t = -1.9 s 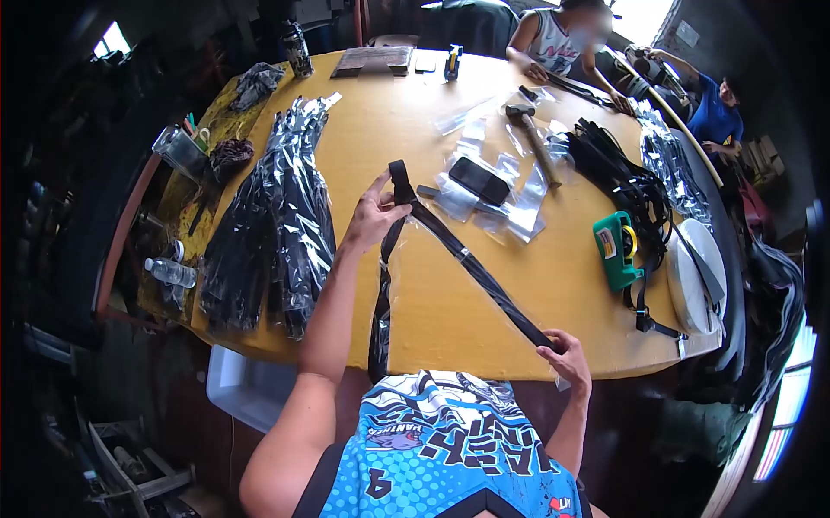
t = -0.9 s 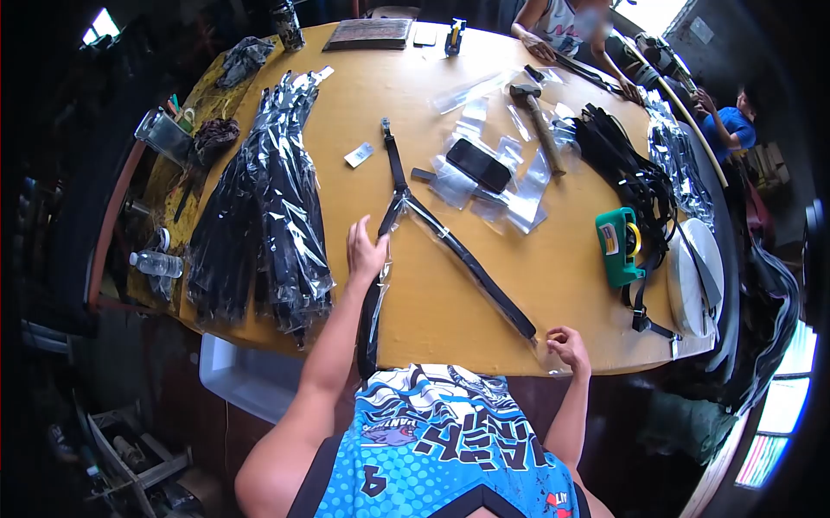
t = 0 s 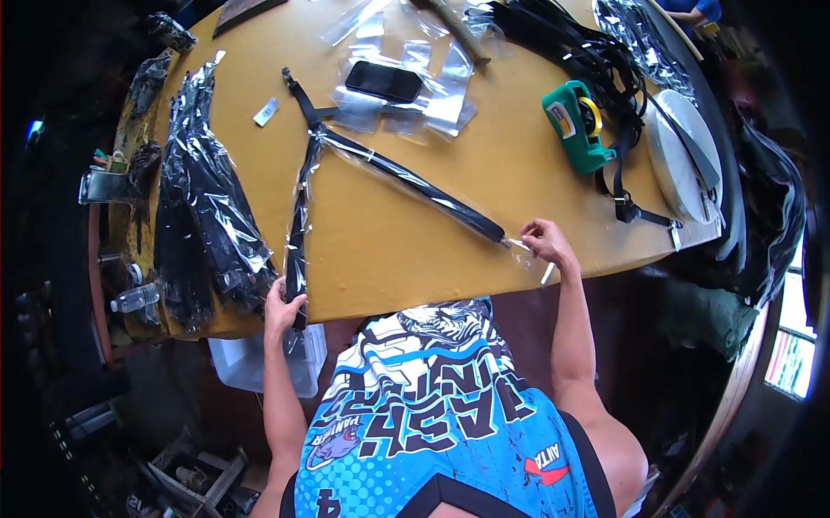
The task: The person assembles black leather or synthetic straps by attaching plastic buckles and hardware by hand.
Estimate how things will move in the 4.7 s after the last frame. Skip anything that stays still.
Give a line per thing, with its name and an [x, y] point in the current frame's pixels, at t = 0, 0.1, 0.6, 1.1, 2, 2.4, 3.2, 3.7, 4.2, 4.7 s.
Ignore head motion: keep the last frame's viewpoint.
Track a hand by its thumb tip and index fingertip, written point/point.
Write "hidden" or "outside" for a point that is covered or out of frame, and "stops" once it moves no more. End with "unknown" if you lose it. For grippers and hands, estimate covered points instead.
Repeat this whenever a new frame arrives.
clear plastic sleeve: hidden hidden hidden hidden hidden hidden outside [382, 188] [369, 198] [336, 168]
left hand: [303, 298]/[292, 279] [300, 296]/[280, 278] [443, 183]/[421, 151] [441, 183]/[418, 152] [444, 208]/[435, 182] [393, 236]/[378, 218] [362, 211]/[354, 203] [348, 133]/[333, 117] [295, 138]/[291, 129] [282, 95]/[286, 96]
right hand: [525, 237]/[523, 235] [533, 232]/[532, 228] [437, 222]/[453, 194] [508, 264]/[528, 238] [553, 220]/[552, 224] [422, 68]/[431, 62] outside [415, 239]/[411, 246] [439, 240]/[437, 241] [394, 229]/[393, 234]

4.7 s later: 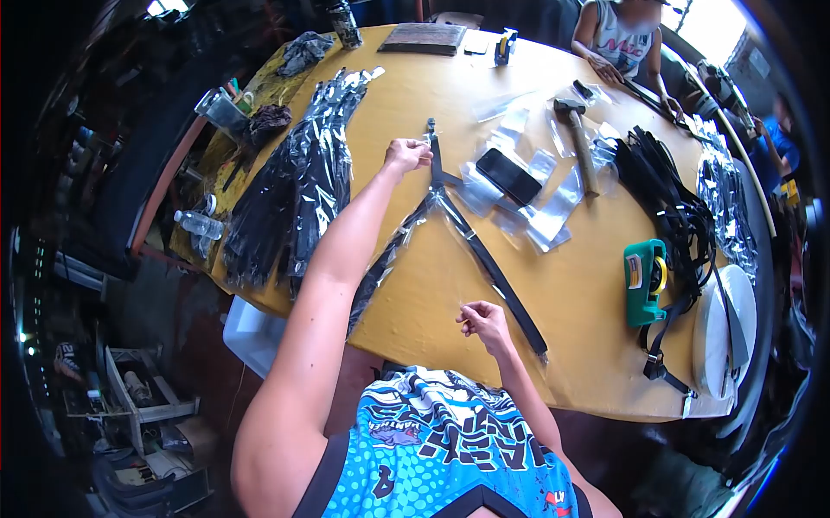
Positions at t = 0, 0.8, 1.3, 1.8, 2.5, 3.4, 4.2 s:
clear plastic sleeve: [444, 233] [436, 196] [429, 177] [427, 158] [433, 157] [389, 105] [398, 252]
left hand: [427, 146]/[429, 149] [430, 131]/[429, 131] [420, 124]/[417, 121] [426, 105]/[423, 97] [427, 98]/[422, 92] [395, 84]/[396, 86] [409, 239]/[409, 240]
right hand: [465, 307]/[462, 310] [452, 260]/[448, 268] [443, 238]/[438, 242] [444, 214]/[435, 218] [443, 215]/[436, 220] [526, 193]/[528, 192] [570, 133]/[569, 131]

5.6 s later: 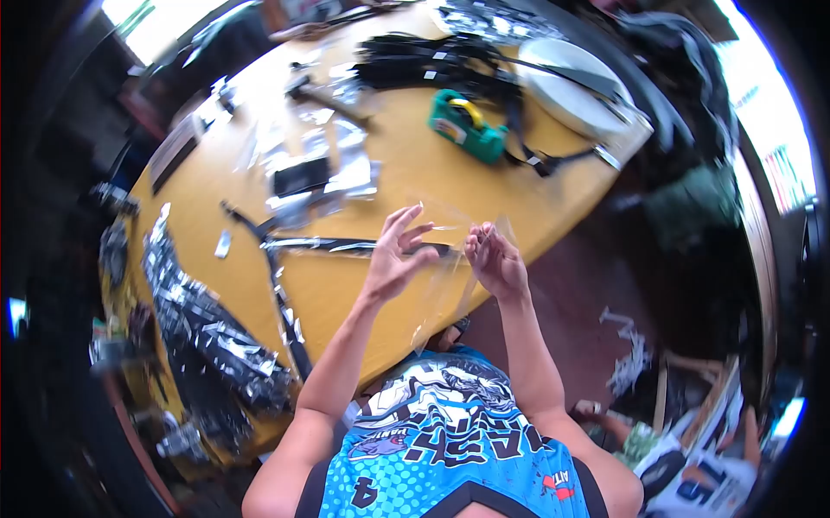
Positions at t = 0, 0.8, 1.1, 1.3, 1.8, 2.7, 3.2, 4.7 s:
clear plastic sleeve: [425, 291] [665, 256] [674, 224] [720, 213] [774, 182] hidden hidden hidden
clear plastic sleeve: [477, 265] [687, 326] [686, 328] [653, 365] [676, 330] [709, 260] [721, 257] [553, 333]
left hand: [435, 249]/[418, 210] [674, 249]/[670, 251] [680, 217]/[679, 211] [723, 207]/[724, 210] [774, 178]/[776, 181] [747, 205]/[748, 204] [730, 282]/[722, 286] [526, 356]/[509, 361]
right hand: [494, 231]/[487, 229] [696, 322]/[696, 320] [684, 324]/[682, 322] [655, 365]/[652, 367] [684, 309]/[683, 308] [714, 268]/[710, 270] [723, 263]/[722, 261] [573, 315]/[569, 316]

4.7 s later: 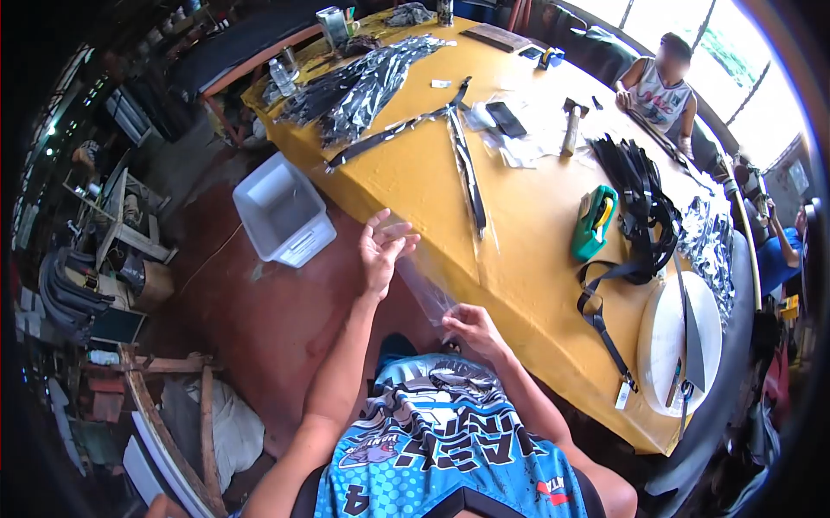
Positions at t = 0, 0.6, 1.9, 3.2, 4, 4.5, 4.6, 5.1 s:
clear plastic sleeve: [423, 282] [416, 173] [435, 160] [422, 145] [423, 151] [420, 128] [425, 126] [422, 119]
left hand: [399, 236]/[394, 217] [404, 174]/[413, 187] [429, 171]/[431, 174] [420, 146]/[422, 150] [425, 125]/[429, 120] [427, 109]/[435, 103] [429, 108]/[436, 102] [432, 93]/[436, 95]
right hand: [444, 321]/[443, 322] [416, 189]/[411, 196] [435, 174]/[433, 181] [422, 145]/[421, 151] [409, 191]/[406, 192] [442, 130]/[448, 132] [442, 116]/[445, 119] [427, 121]/[430, 123]

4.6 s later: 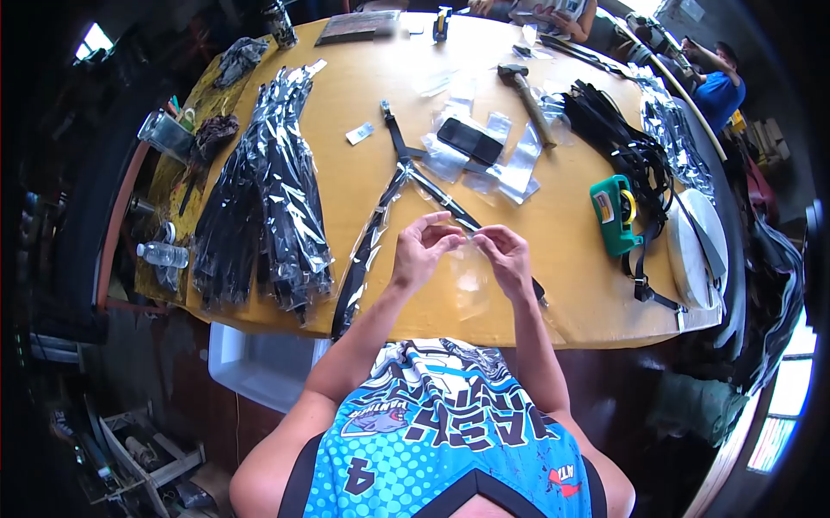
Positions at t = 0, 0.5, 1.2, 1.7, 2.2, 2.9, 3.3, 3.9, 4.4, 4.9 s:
clear plastic sleeve: [467, 265] [454, 255] [452, 253] [458, 258] [462, 252] [462, 254] [460, 255] [465, 254] [461, 252] [458, 257]
left hand: [457, 238]/[449, 215] [444, 209]/[449, 207] [445, 266]/[445, 262] [459, 270]/[458, 265] [462, 261]/[460, 251] [459, 263]/[458, 256] [457, 256]/[460, 260] [461, 255]/[463, 258] [457, 263]/[457, 260] [458, 254]/[465, 260]
right hand: [478, 238]/[477, 234] [459, 253]/[458, 248] [462, 276]/[460, 278] [470, 266]/[466, 268] [471, 256]/[468, 260] [470, 260]/[466, 262] [466, 262]/[465, 267] [472, 253]/[468, 260] stops

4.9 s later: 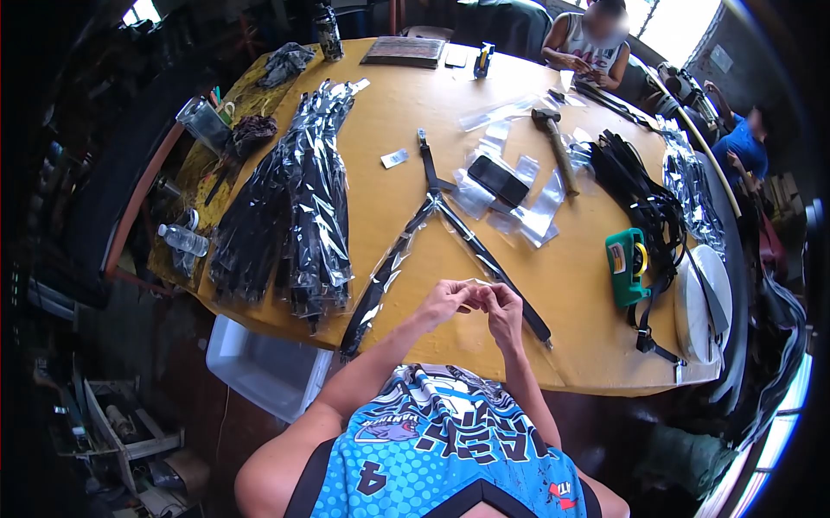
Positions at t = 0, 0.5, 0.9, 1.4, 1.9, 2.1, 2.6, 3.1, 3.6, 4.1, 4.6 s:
black Y-shaped suspender strap with plastic-sleeved legs: [433, 193] [433, 193] [433, 193] [437, 200] [415, 176] [409, 189] [411, 231] stops
clear plastic sleeve: [476, 291] [451, 282] [397, 243] [374, 212] [352, 123] [356, 133] [375, 135] [385, 130] [379, 131] [385, 139] [393, 145]
left hand: [476, 288]/[482, 295] [453, 282]/[457, 281] [404, 247]/[402, 236] [367, 206]/[372, 204] [341, 120]/[343, 119] [347, 122]/[349, 124] [371, 121]/[372, 123] [377, 120]/[382, 126] [377, 121]/[378, 131] [368, 126]/[388, 144] [367, 129]/[397, 143]
right hand: [485, 287]/[481, 292] [465, 277]/[463, 282] [440, 178]/[445, 185] [416, 142]/[427, 144] [417, 119]/[416, 120] [421, 139]/[424, 136] [400, 200]/[394, 185] [405, 195]/[404, 180] [403, 195]/[402, 181] [407, 193]/[405, 180] [408, 194]/[403, 187]

